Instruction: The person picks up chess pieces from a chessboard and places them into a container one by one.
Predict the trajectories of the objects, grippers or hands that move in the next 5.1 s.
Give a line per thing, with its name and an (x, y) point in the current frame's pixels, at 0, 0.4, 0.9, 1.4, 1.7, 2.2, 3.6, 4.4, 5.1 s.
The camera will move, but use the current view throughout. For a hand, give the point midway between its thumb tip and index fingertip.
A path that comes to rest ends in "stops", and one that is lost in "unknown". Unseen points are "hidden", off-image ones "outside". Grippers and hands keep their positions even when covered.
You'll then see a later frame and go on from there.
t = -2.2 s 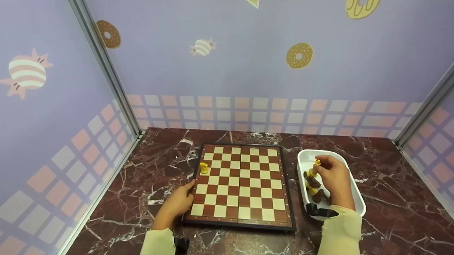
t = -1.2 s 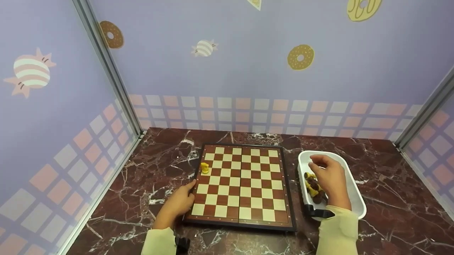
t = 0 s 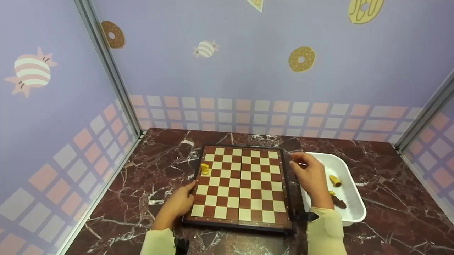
right hand: (288, 156) (279, 158) (264, 161) (252, 163) (247, 163) (237, 163) (205, 164) (203, 163) (200, 162)

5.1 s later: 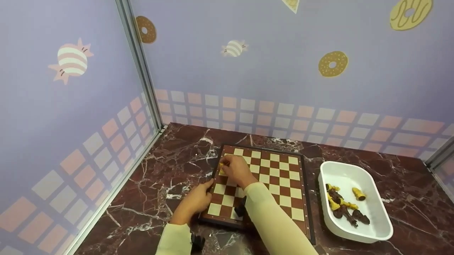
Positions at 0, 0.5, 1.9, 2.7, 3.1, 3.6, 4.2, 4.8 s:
yellow chess knight: (222, 169) (221, 170) (233, 172) (243, 174) (251, 177) (263, 182) (277, 181) (293, 176)
right hand: (219, 161) (218, 161) (228, 164) (239, 168) (247, 171) (260, 176) (275, 176) (293, 170)

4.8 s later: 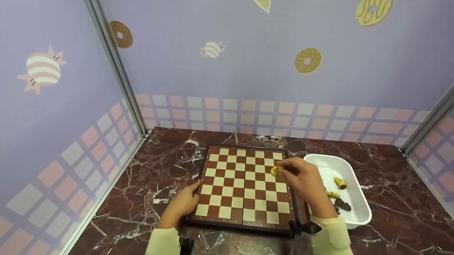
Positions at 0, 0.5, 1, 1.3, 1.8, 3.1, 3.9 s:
yellow chess knight: (275, 171) (292, 166) (308, 163) (317, 165) (322, 170) (329, 188) (329, 188)
right hand: (275, 165) (292, 160) (309, 156) (317, 157) (321, 162) (328, 167) (326, 165)

